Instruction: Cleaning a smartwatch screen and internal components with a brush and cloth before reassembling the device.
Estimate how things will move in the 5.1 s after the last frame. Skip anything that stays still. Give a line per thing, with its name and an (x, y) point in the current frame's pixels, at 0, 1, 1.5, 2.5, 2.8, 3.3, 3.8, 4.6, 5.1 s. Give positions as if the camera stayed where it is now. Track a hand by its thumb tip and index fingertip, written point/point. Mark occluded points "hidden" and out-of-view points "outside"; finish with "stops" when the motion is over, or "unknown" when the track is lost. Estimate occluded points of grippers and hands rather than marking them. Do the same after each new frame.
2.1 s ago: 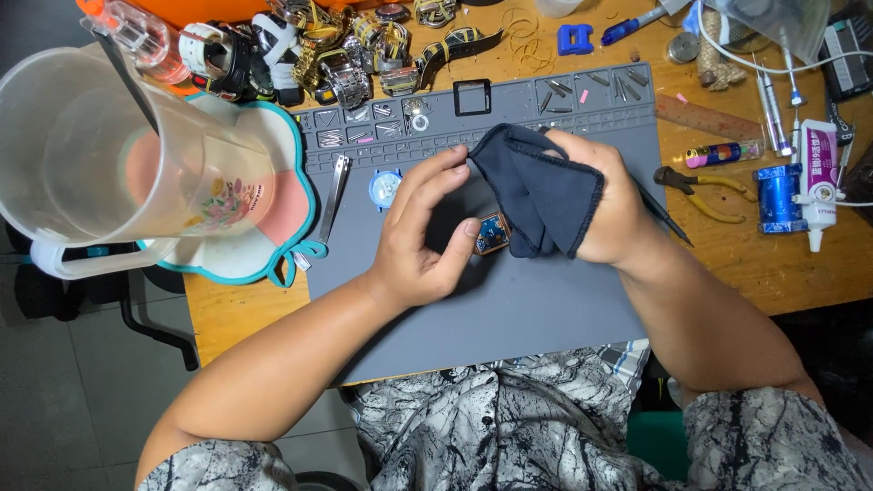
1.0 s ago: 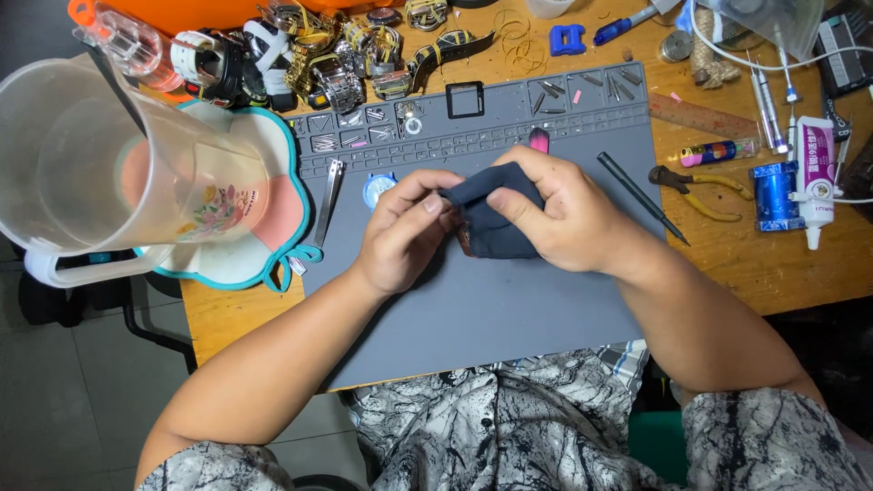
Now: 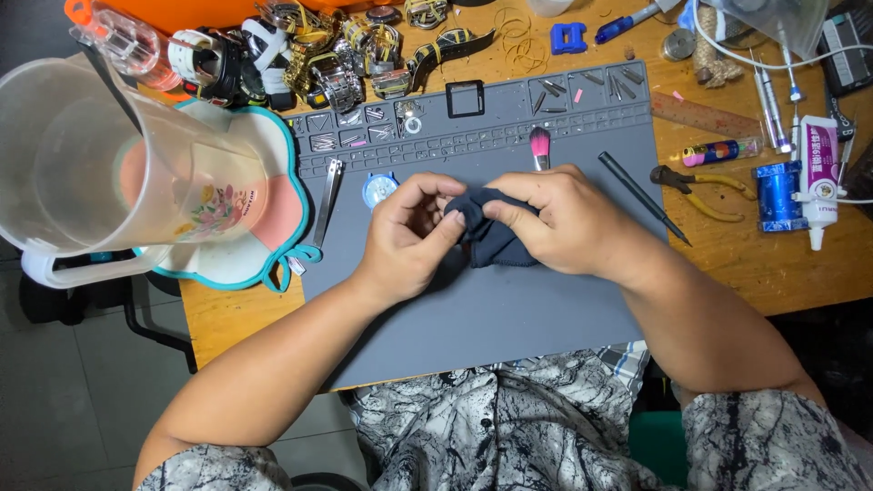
dark navy cleaning cloth: (491, 228) (479, 227) (494, 228) (512, 212) (496, 203) (494, 213) (494, 196) (631, 119) (625, 127)
small square LCD display panel: hidden hidden hidden (460, 203) (460, 220) (462, 209) (464, 199) (470, 190) (473, 209)
left hand: (458, 214)/(458, 193) (446, 212)/(455, 198) (459, 215)/(468, 198) (444, 216)/(454, 184) (446, 234)/(447, 212) (452, 212)/(462, 197) (458, 209)/(458, 191) (449, 199)/(458, 201) (451, 212)/(471, 205)
right hand: (489, 197)/(482, 209) (483, 194)/(484, 215) (475, 203)/(467, 212) (517, 160)/(522, 197) (499, 160)/(496, 183) (488, 171)/(487, 195) (511, 157)/(528, 202) (704, 76)/(658, 99) (691, 79)/(644, 105)

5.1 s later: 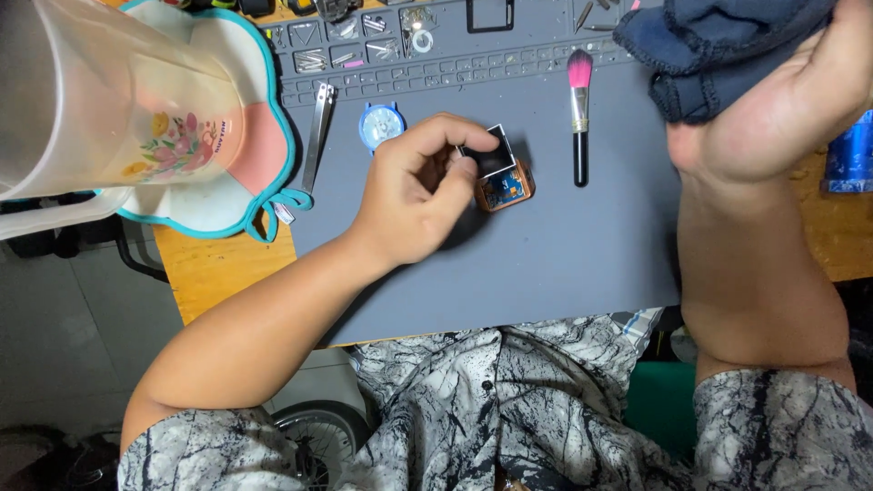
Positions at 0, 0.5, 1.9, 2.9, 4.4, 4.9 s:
dark navy cleaning cloth: (716, 48) (698, 66) (679, 35) (501, 126) (533, 172) (525, 172)
small square LCD display panel: (490, 153) (494, 156) (406, 135) stops
left hand: (467, 158)/(491, 149) (480, 164)/(495, 140) (448, 10)/outside (490, 143)/(449, 59) (435, 115)/(427, 44) unknown
right hand: outside/(750, 14) (779, 63)/(782, 7) outside (508, 150)/(506, 130) (545, 119)/(568, 173) (528, 141)/(545, 161)

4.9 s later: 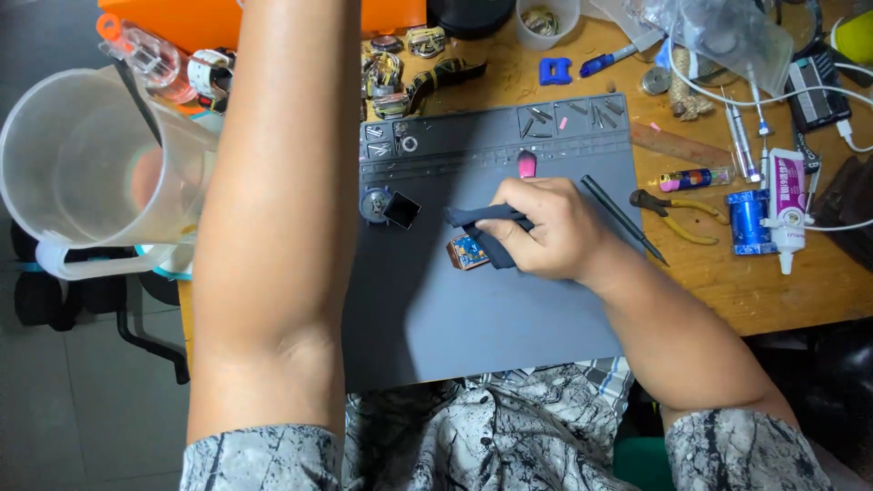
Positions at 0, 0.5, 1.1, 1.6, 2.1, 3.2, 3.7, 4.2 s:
dark navy cleaning cloth: (487, 229) (490, 216) (490, 194) (480, 208) (494, 217) (466, 223) (464, 229) (463, 237)
right hand: (487, 207)/(501, 222) (491, 203)/(499, 211) (494, 187)/(482, 182) (483, 199)/(480, 201) (483, 210)/(487, 203) (472, 224)/(470, 213) (471, 213)/(474, 220) (469, 214)/(480, 238)

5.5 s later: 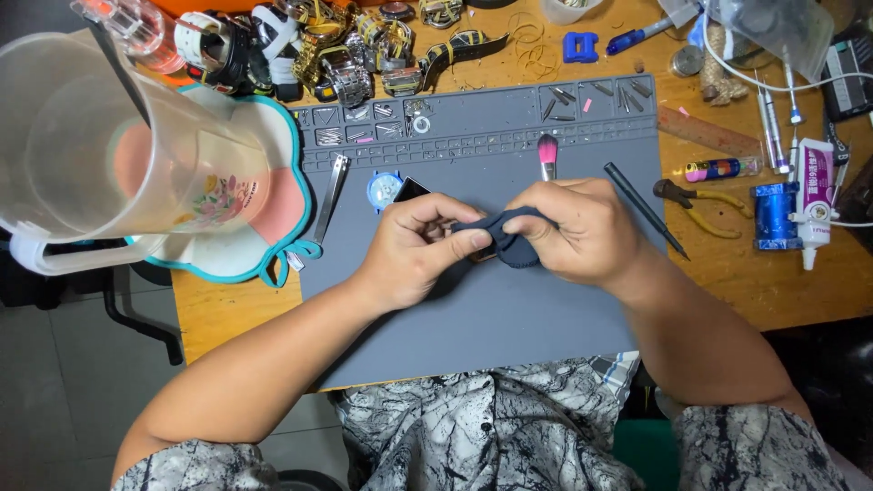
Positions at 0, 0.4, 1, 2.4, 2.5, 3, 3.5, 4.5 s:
dark navy cleaning cloth: (509, 233) (505, 241) (518, 227) (514, 201) (516, 194) (512, 209) (519, 245) (530, 221)
black-framed glass watch cover: hidden hidden hidden (478, 224) (476, 221) (477, 192) (489, 240) (484, 229)
left hand: (486, 235)/(483, 226) (489, 248)/(483, 216) (464, 244)/(468, 220) (459, 237)/(464, 221) (458, 237)/(464, 221) (470, 243)/(470, 218) (498, 260)/(483, 225) (472, 267)/(470, 237)
right hand: (505, 214)/(502, 220) (505, 213)/(506, 227) (517, 198)/(534, 221) (538, 172)/(531, 182) (531, 185)/(530, 177) (520, 175)/(517, 207) (511, 205)/(502, 226) (508, 210)/(518, 221)

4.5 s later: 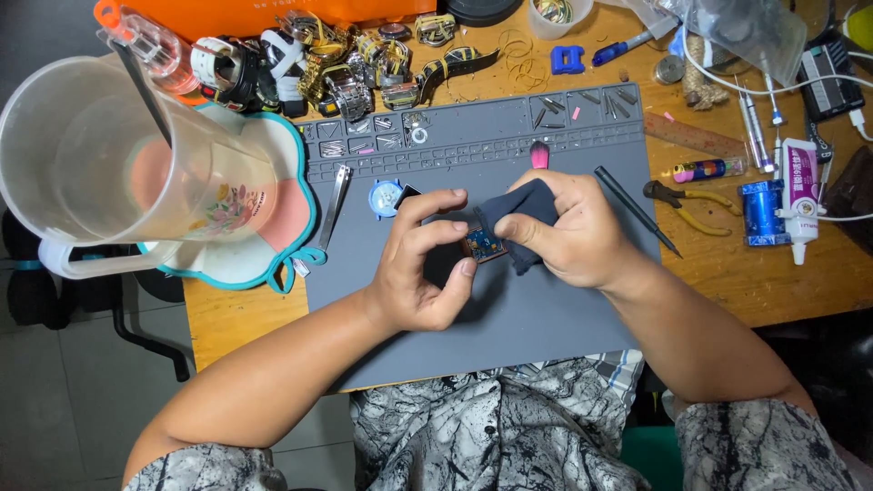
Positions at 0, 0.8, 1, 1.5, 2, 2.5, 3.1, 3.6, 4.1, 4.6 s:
dark navy cleaning cloth: (518, 218) (506, 223) (507, 236) (504, 233) (504, 233) (505, 226) (551, 178) (520, 205) (538, 219) (538, 219)
black-framed glass watch cover: (475, 226) hidden hidden hidden (479, 239) (480, 233) (479, 205) (491, 217) (467, 193) (476, 196)
left hand: (464, 262)/(461, 233) (466, 260)/(463, 234) (470, 261)/(467, 235) (486, 253)/(469, 223) (490, 258)/(470, 231) (489, 253)/(465, 220) (477, 236)/(438, 204) (484, 245)/(453, 213) (457, 221)/(410, 181) (461, 224)/(424, 180)
right hand: (497, 208)/(507, 219) (488, 211)/(506, 242) (513, 194)/(524, 251) (501, 194)/(523, 244) (504, 190)/(528, 250) (501, 185)/(524, 241) (558, 128)/(546, 207) (516, 168)/(524, 227) (555, 177)/(539, 205) (495, 218)/(500, 157)

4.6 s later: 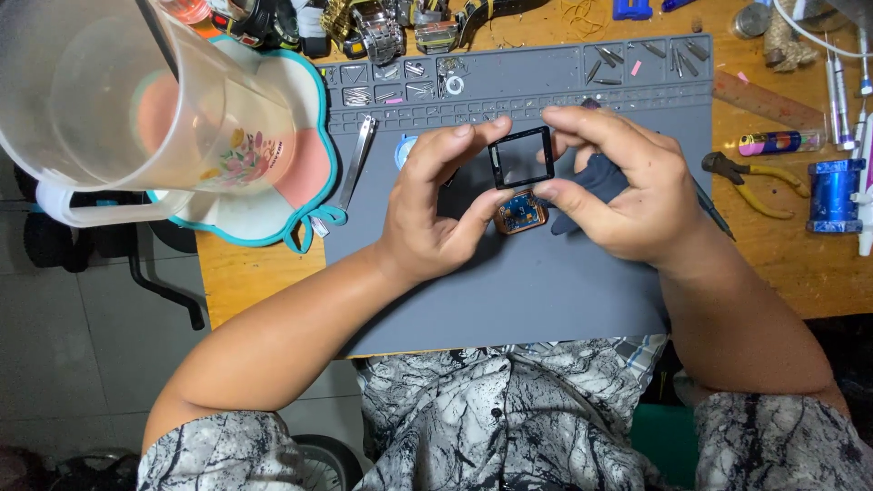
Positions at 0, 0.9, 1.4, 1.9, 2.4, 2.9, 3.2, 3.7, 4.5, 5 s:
dark navy cleaning cloth: (589, 188) (612, 166) (616, 169) (584, 185) (566, 216) (571, 212) (579, 197) (577, 208) (571, 207) (561, 233)
small square LCD display panel: (446, 161) (446, 161) (453, 171) (497, 184) (509, 193) (540, 173) (536, 175) (532, 178) (534, 157) (515, 158)
black-framed glass watch cover: (521, 158) (561, 133) (561, 141) (545, 156) (519, 198) (529, 183) (524, 189) (520, 195) (522, 178) (507, 183)
left hand: (501, 189)/(467, 136) (446, 196)/(444, 129) (439, 189)/(459, 137) (490, 191)/(496, 137) (513, 241)/(474, 157) (497, 193)/(513, 186) (492, 198)/(505, 184) (487, 204)/(504, 183) (500, 207)/(505, 183) (485, 196)/(495, 189)
right hand: (539, 185)/(553, 114) (554, 165)/(602, 116) (556, 170)/(594, 116) (533, 183)/(543, 116) (517, 226)/(526, 182) (517, 205)/(534, 174) (507, 211)/(524, 180) (510, 220)/(566, 158) (515, 191)/(542, 181) (540, 188)/(534, 187)

